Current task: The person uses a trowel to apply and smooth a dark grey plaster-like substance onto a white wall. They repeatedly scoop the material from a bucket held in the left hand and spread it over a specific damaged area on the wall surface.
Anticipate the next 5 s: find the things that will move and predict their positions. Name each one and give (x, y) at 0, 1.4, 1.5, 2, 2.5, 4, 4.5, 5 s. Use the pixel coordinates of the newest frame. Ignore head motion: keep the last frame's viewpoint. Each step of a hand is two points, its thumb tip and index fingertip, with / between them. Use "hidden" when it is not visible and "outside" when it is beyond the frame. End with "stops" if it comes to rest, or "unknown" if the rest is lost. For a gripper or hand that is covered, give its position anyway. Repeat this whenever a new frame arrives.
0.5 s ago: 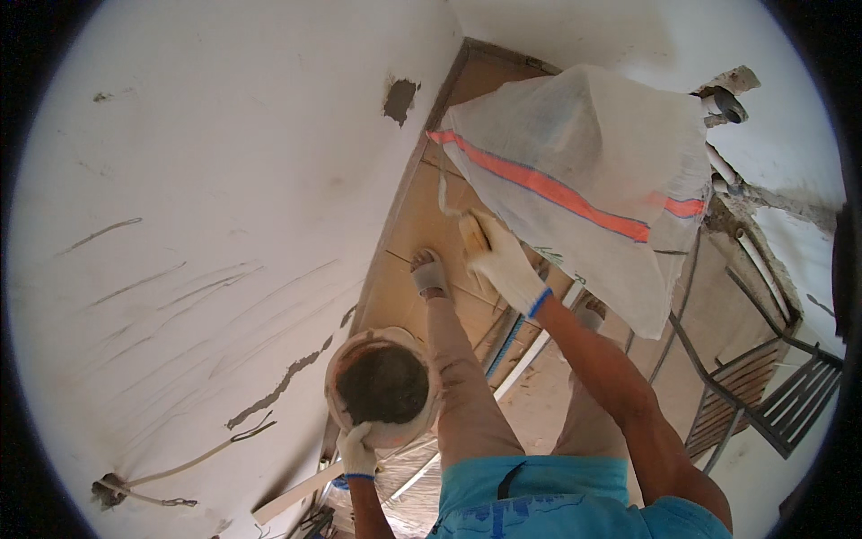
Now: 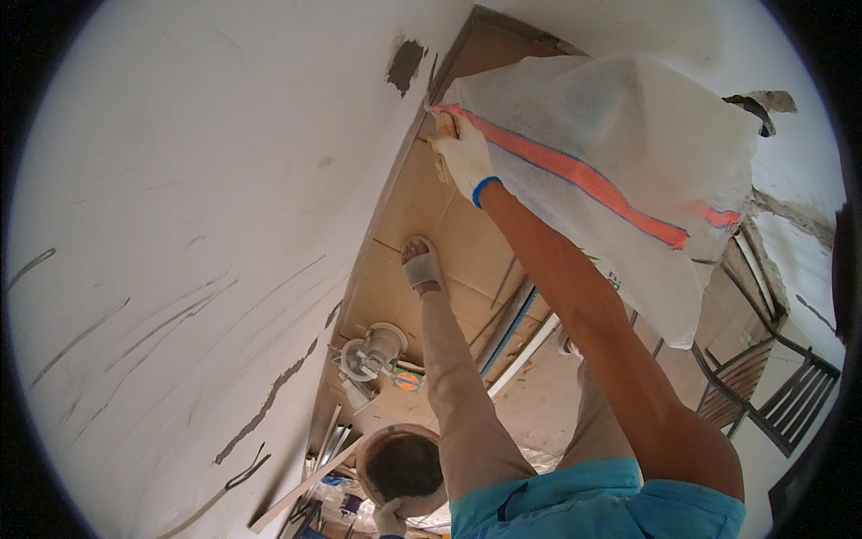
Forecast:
wooden-handled trowel: (434, 104) (411, 110) (416, 101) (395, 147) (426, 118) (397, 109) (387, 132) (377, 132)
bucket of grey plaster: (403, 469) (405, 478) (405, 478) (400, 476) (389, 468) (367, 453) (363, 450) (361, 449)
left hand: (398, 502)/(397, 496) (411, 502)/(409, 495) (411, 502)/(408, 495) (402, 504)/(398, 495) (397, 501)/(392, 492) (380, 485)/(376, 476) (378, 484)/(373, 475) (374, 484)/(370, 474)
right hand: (436, 141)/(441, 123) (405, 151)/(417, 133) (407, 140)/(421, 124) (399, 196)/(421, 158) (424, 153)/(431, 131) (383, 155)/(411, 122) (384, 183)/(408, 140) (368, 186)/(397, 141)

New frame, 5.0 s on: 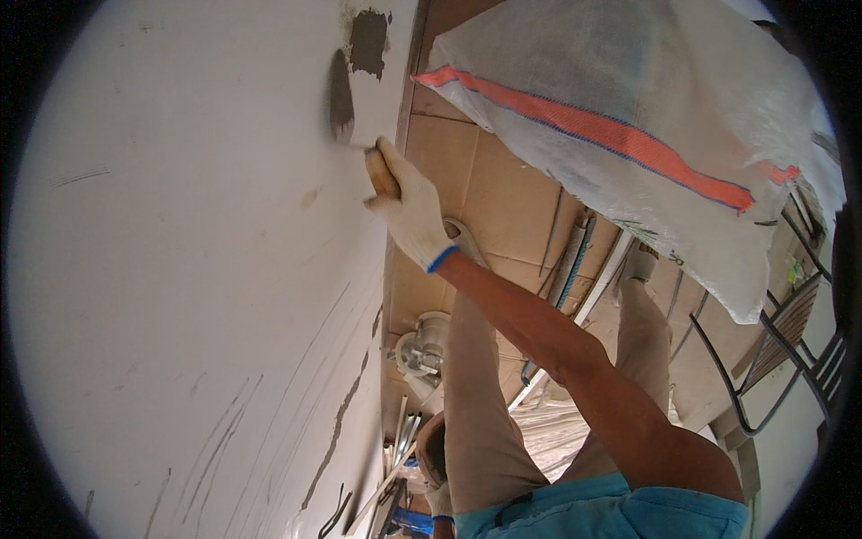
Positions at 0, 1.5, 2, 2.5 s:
wooden-handled trowel: (360, 132) (385, 63) (421, 226) (657, 310)
bucket of grey plaster: (434, 449) (456, 457) (455, 440) (459, 441)
left hand: (453, 480)/(447, 471) (473, 485)/(468, 478) (464, 476)/(455, 466) (455, 465)/(441, 455)
right hand: (370, 199)/(387, 135) (397, 115)/(411, 75) (474, 294)/(459, 226) (681, 366)/(675, 323)

